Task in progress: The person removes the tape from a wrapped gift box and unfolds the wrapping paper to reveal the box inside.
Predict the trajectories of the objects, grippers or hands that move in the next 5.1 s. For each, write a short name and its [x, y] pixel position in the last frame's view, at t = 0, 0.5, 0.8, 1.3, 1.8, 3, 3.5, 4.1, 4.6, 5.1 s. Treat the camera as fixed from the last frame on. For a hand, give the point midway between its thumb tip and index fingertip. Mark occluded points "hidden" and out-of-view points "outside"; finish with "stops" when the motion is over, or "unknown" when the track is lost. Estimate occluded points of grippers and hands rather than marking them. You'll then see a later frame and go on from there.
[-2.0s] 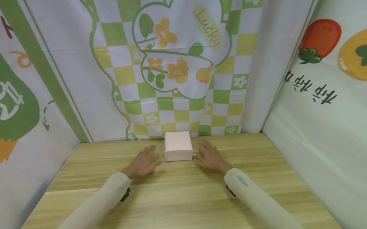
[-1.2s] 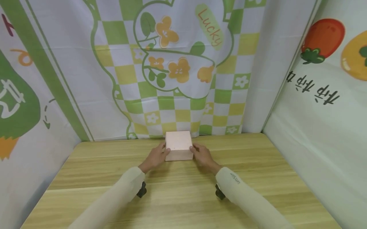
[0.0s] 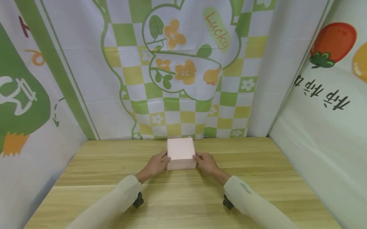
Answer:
pink paper-wrapped gift box: [181, 153] [181, 157] [180, 159] [180, 159] [179, 158] [180, 160] [179, 160] [180, 161] [180, 162] [181, 165]
right hand: [196, 153] [195, 158] [195, 161] [196, 155] [194, 156] [197, 147] [197, 150] [196, 156] stops

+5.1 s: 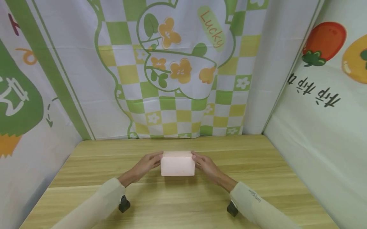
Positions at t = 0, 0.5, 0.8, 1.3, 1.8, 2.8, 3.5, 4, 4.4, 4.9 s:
left hand: [166, 153] [167, 162] [168, 163] [174, 163] stops
right hand: [194, 154] [193, 159] [193, 160] [191, 160] [190, 159] [191, 159] [192, 159] [195, 157] [198, 159] [202, 153]

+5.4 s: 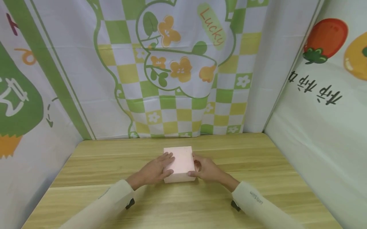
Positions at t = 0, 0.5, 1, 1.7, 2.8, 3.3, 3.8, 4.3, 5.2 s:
right hand: [192, 161] [193, 163] [196, 161] [199, 156] [195, 159] [195, 159] [195, 164] [195, 160] [196, 160]

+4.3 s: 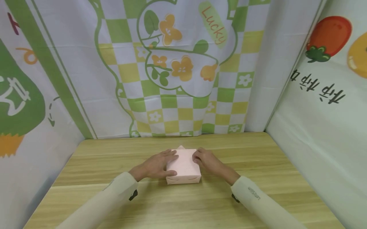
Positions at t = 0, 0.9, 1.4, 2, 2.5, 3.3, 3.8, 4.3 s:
right hand: [197, 160] [198, 159] [197, 161] [197, 161] [201, 159] [202, 153] [197, 160] [197, 162]

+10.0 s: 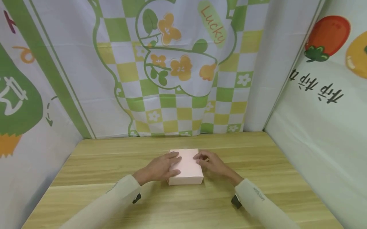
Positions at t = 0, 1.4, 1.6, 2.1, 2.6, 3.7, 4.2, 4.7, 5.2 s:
left hand: [182, 164] [182, 164] [182, 164] [182, 164] [181, 163] [175, 164] [175, 170] [174, 171] [172, 182]
right hand: [198, 159] [204, 158] [205, 159] [207, 158] [210, 153] [200, 167] [201, 170] [204, 174] [208, 179]

